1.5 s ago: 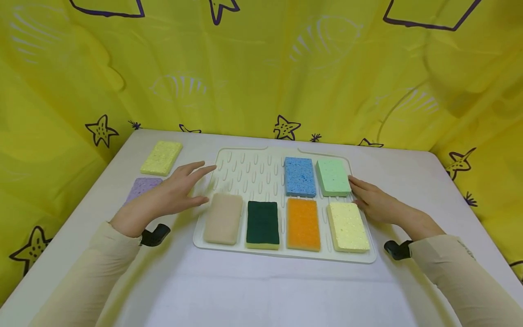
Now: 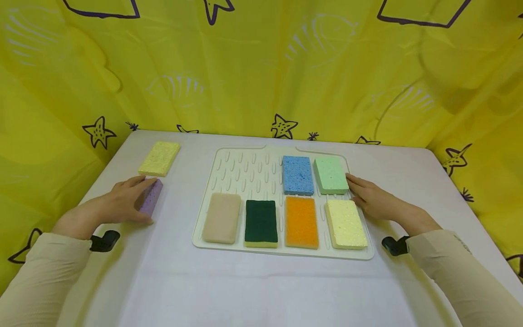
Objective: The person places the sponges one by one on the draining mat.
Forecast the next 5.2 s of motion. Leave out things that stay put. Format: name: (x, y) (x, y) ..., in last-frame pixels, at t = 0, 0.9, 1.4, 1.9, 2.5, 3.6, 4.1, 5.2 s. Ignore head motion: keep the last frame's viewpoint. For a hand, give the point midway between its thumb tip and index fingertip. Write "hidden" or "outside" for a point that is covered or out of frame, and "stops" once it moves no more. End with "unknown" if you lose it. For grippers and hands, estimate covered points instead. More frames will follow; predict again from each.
purple sponge: (141, 200) (143, 199) (148, 199) (152, 197) (162, 191) (189, 174) (212, 166) (252, 167)
left hand: (156, 201) (158, 202) (164, 202) (169, 199) (175, 195) (201, 178) (224, 171) (267, 171)

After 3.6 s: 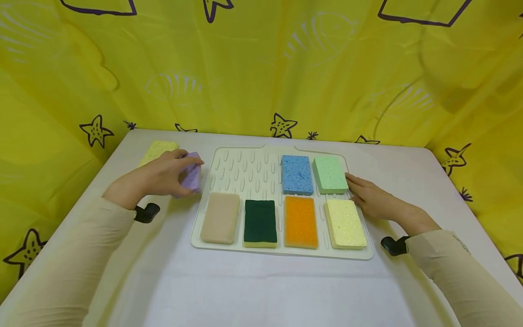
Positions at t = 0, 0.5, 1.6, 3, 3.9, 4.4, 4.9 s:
purple sponge: (187, 174) (211, 166) (251, 166) (263, 175) stops
left hand: (200, 178) (223, 171) (266, 170) (277, 177) (263, 162) (237, 155) (218, 152)

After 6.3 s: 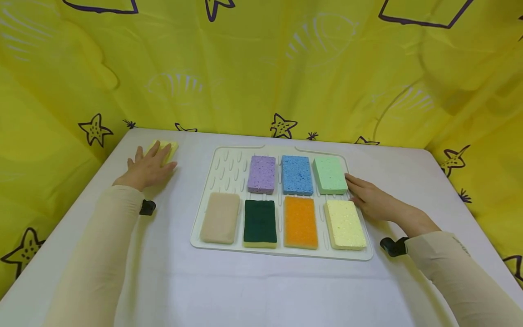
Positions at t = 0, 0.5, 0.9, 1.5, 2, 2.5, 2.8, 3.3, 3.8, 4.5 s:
yellow sponge: (158, 156) (158, 155) (159, 156) (166, 154) (173, 152) (190, 153) (193, 154) (197, 157) (199, 162) (208, 167)
left hand: (176, 154) (172, 157) (170, 157) (177, 153) (187, 153) (203, 157) (208, 156) (210, 159) (214, 159) (222, 163)

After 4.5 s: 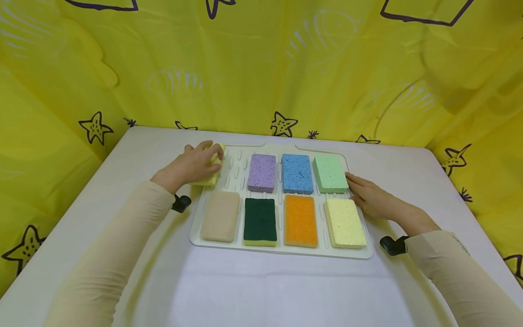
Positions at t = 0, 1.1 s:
yellow sponge: (208, 165) (226, 171)
left hand: (223, 162) (246, 171)

